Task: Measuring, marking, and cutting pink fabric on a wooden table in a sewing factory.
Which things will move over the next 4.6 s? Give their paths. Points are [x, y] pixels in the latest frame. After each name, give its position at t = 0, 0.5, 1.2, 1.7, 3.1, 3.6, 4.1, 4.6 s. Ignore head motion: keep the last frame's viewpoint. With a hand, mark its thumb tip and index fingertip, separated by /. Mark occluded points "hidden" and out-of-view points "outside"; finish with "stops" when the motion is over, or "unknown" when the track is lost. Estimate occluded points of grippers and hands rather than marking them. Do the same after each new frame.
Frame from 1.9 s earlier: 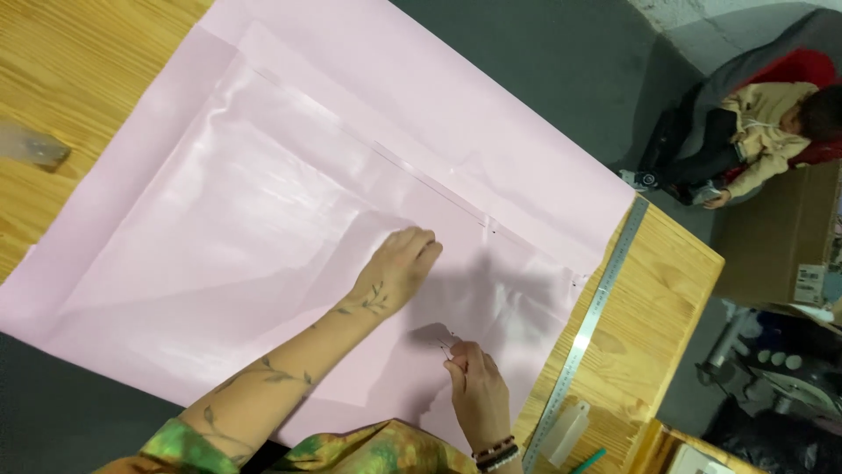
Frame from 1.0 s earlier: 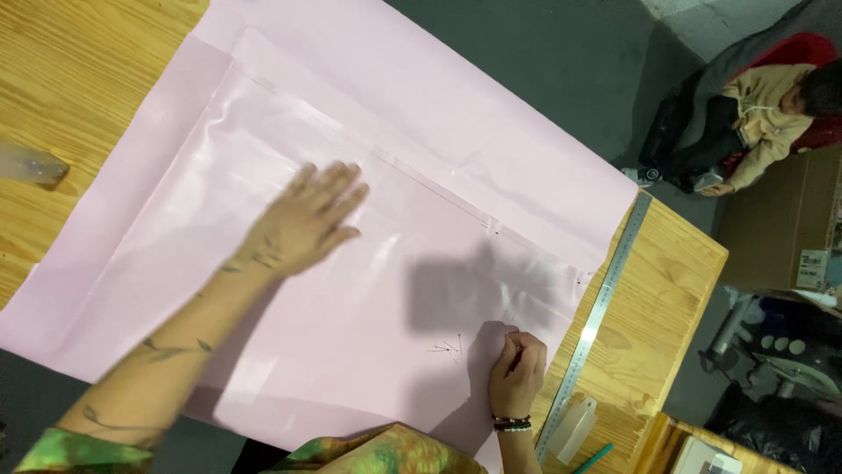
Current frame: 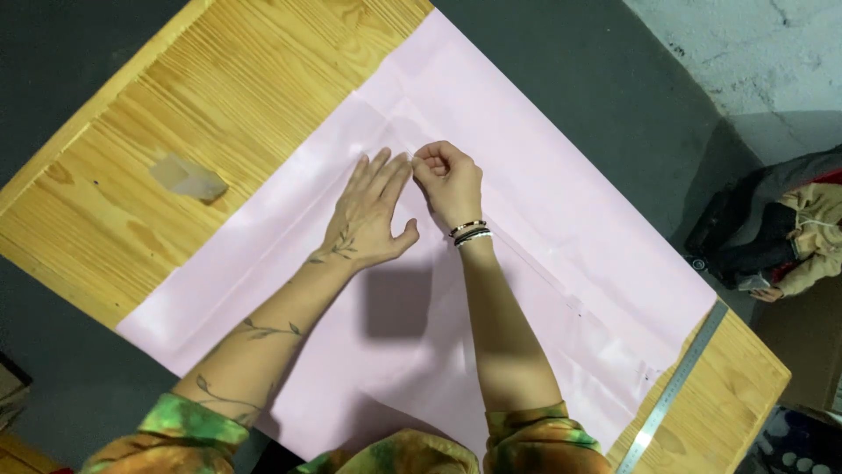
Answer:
sewing pin: hidden hidden hidden hidden [555, 412] [498, 240] [493, 240] [490, 229]
left hand: [417, 224]/[412, 169] [408, 212]/[397, 158] [393, 185]/[378, 138] [392, 185]/[388, 147] [511, 286]/[502, 235] [519, 307]/[490, 229] [515, 312]/[479, 226] [507, 301]/[481, 226]
right hand: [414, 168]/[416, 161] [415, 166]/[414, 161] [410, 158]/[408, 159] [404, 155]/[416, 149] [557, 419]/[552, 410] [498, 247]/[499, 238] [496, 244]/[495, 239] [494, 238]/[491, 233]

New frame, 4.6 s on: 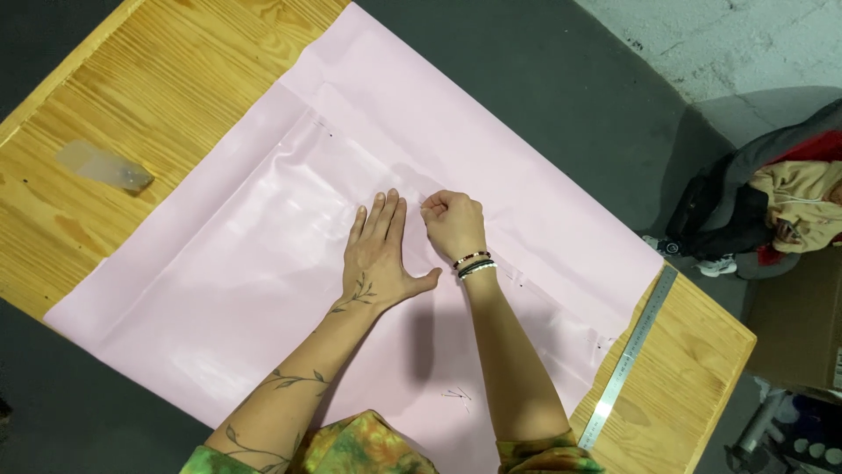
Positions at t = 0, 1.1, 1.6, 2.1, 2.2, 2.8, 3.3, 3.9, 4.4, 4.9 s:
clear plastic pin container: [105, 167] [105, 167] [105, 167] [105, 167] [105, 167] [115, 174] [282, 402] [394, 472] outside outside
small bunch of sewing pins: [458, 395] [458, 395] [458, 395] [458, 395] [458, 395] [458, 395] [442, 404] outside hidden hidden
left hand: [436, 273]/[403, 200] [448, 283]/[421, 212] outside/[372, 414] [191, 410]/[164, 358] [149, 354]/[116, 313] [146, 180]/[127, 179] [275, 417]/[292, 390] outside/[408, 454] outside outside
right hand: [426, 215]/[423, 211] [675, 468]/outside unknown

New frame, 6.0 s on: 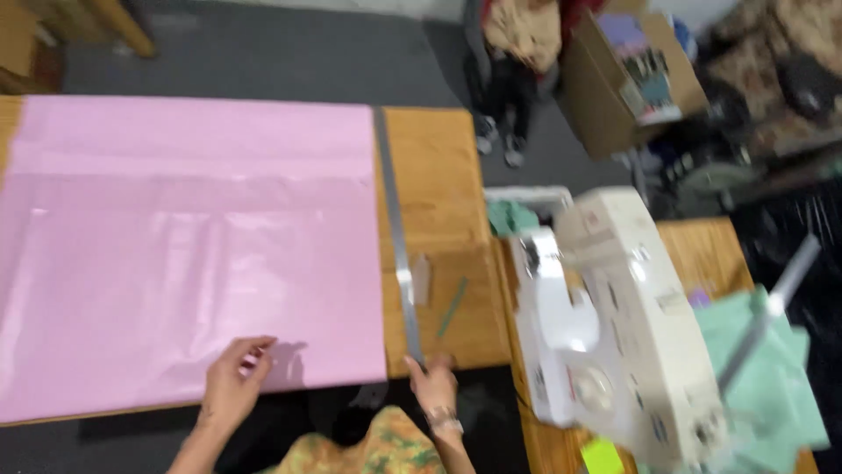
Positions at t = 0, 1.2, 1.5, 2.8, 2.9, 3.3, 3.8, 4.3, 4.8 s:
steel ruler: [397, 244] [189, 171] [196, 175] [203, 187] [201, 186] [218, 187] [229, 186] [229, 183] [221, 180]
left hand: [269, 355]/[276, 340] [55, 159]/[40, 162] [47, 172]/[30, 178] [53, 186]/[40, 185] [53, 186]/[38, 185] [63, 183]/[43, 184] [57, 177]/[34, 175] [61, 174]/[35, 172] [57, 166]/[34, 167]
right hand: [411, 360]/[430, 365] [357, 172]/[355, 167] [367, 173]/[364, 171] [374, 178]/[370, 175] [374, 178]/[370, 176] [375, 179]/[373, 177] [384, 185]/[380, 178] [380, 183]/[378, 177] [377, 178]/[373, 174]

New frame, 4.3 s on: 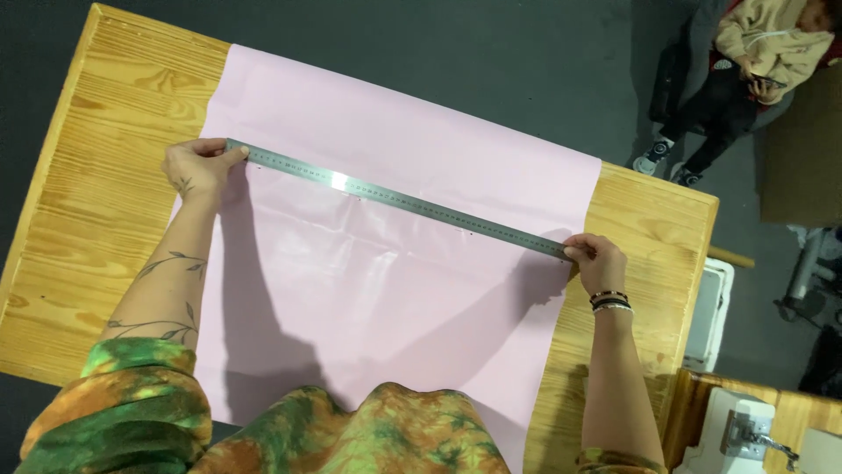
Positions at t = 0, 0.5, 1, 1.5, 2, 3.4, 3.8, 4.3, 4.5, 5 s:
pink fabric sheet: [384, 250] [384, 250] [384, 250] [384, 250] [455, 341] [298, 320] [273, 329] [332, 391] stops
steel ruler: [401, 200] [397, 197] [411, 236] [660, 404] [662, 386] stops
metal scissors: hidden hidden hidden hidden hidden outside [519, 446] [527, 415] [528, 411] [527, 406]
left hand: [244, 149]/[221, 141] [243, 142]/[222, 138] [322, 82]/[310, 74] [495, 449]/[502, 408] outside/[483, 456] [274, 458]/[307, 445] outside/[277, 449] [412, 421]/[416, 390] [476, 404]/[466, 357] [491, 431]/[475, 374]
right hand: [565, 250]/[566, 244] [568, 249]/[563, 242] [534, 418]/[533, 419] outside outside outside [536, 394]/[544, 407] [516, 425]/[537, 420] [529, 429]/[539, 419] [548, 428]/[556, 426]

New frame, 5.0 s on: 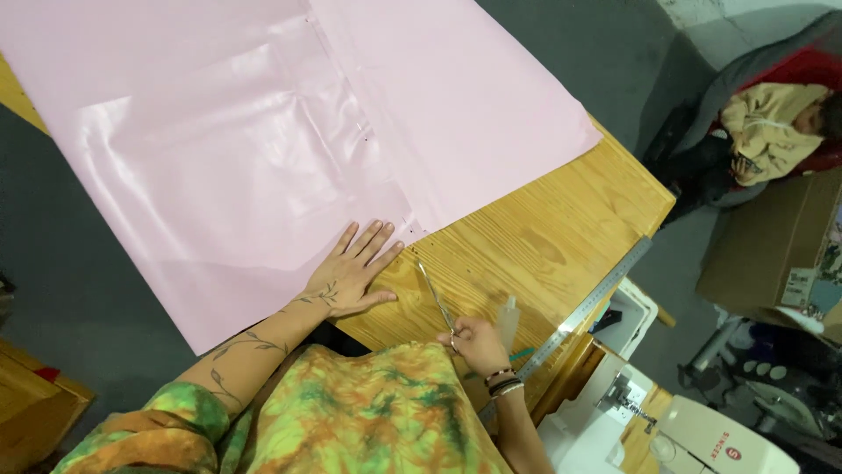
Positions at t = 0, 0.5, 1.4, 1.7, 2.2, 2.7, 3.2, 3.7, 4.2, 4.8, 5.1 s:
pink fabric sheet: [283, 125] [305, 127] [304, 139] [309, 138] [308, 137] [310, 114] [320, 91] stops
metal scissors: [438, 303] [448, 281] [416, 214] [433, 211] [499, 220] [559, 233] stops
left hand: [397, 300]/[404, 244] [213, 278]/[138, 272] [176, 305]/[165, 306] [169, 309]/[159, 308] [176, 274]/[156, 278] [324, 279]/[305, 278] [303, 238]/[300, 232] [163, 129]/[155, 78] [104, 129]/[93, 59] [369, 304]/[422, 272] [455, 233]/[489, 196]
right hand: [447, 340]/[455, 340] [432, 305]/[442, 317] [387, 215]/[376, 215] [399, 212]/[397, 211] [475, 243]/[478, 250] [550, 261]/[562, 261] [366, 253]/[378, 238] [170, 166]/[184, 128] [327, 311]/[362, 296] [331, 317]/[368, 304] [327, 317]/[367, 305]

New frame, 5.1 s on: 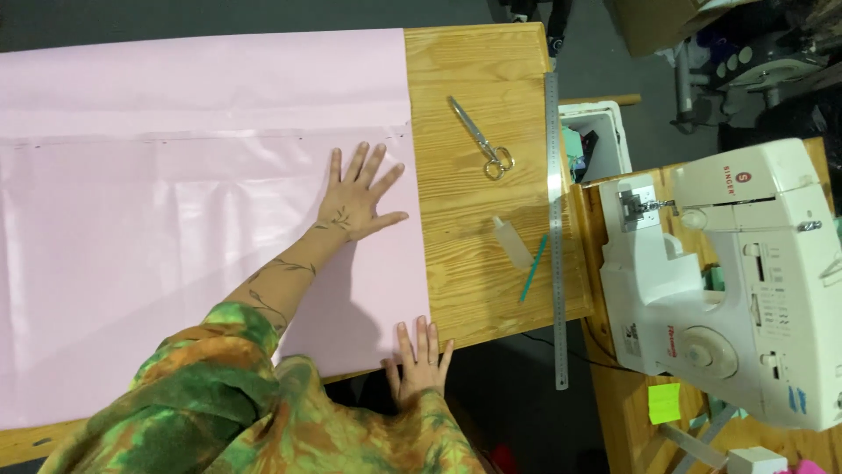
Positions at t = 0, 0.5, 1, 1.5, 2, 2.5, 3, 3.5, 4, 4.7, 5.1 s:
pink fabric sheet: [204, 211] [204, 211] [204, 211] [204, 211] [204, 211] [204, 211] [204, 211] [204, 211] [204, 211] [194, 237] [206, 242]
metal scissors: [482, 142] [482, 142] [482, 142] [482, 142] [482, 142] [482, 142] [482, 142] [482, 142] [482, 142] [474, 136] [438, 184]
left hand: [406, 218]/[402, 167] [409, 204]/[388, 147] [406, 202]/[384, 142] [410, 199]/[394, 143] [412, 197]/[396, 144] [412, 198]/[395, 142] [416, 184]/[379, 132] [414, 186]/[385, 135] [419, 195]/[396, 138] [301, 381]/[292, 395] [319, 371]/[323, 378]
right hand: [385, 361]/[402, 326] [427, 210]/[434, 198] [399, 139]/[389, 120] [417, 130]/[411, 126] [407, 143]/[405, 138] [408, 141]/[407, 137] [406, 141]/[402, 138] [401, 139]/[399, 137] [464, 121]/[475, 109] [490, 164]/[495, 158] [427, 212]/[467, 220]

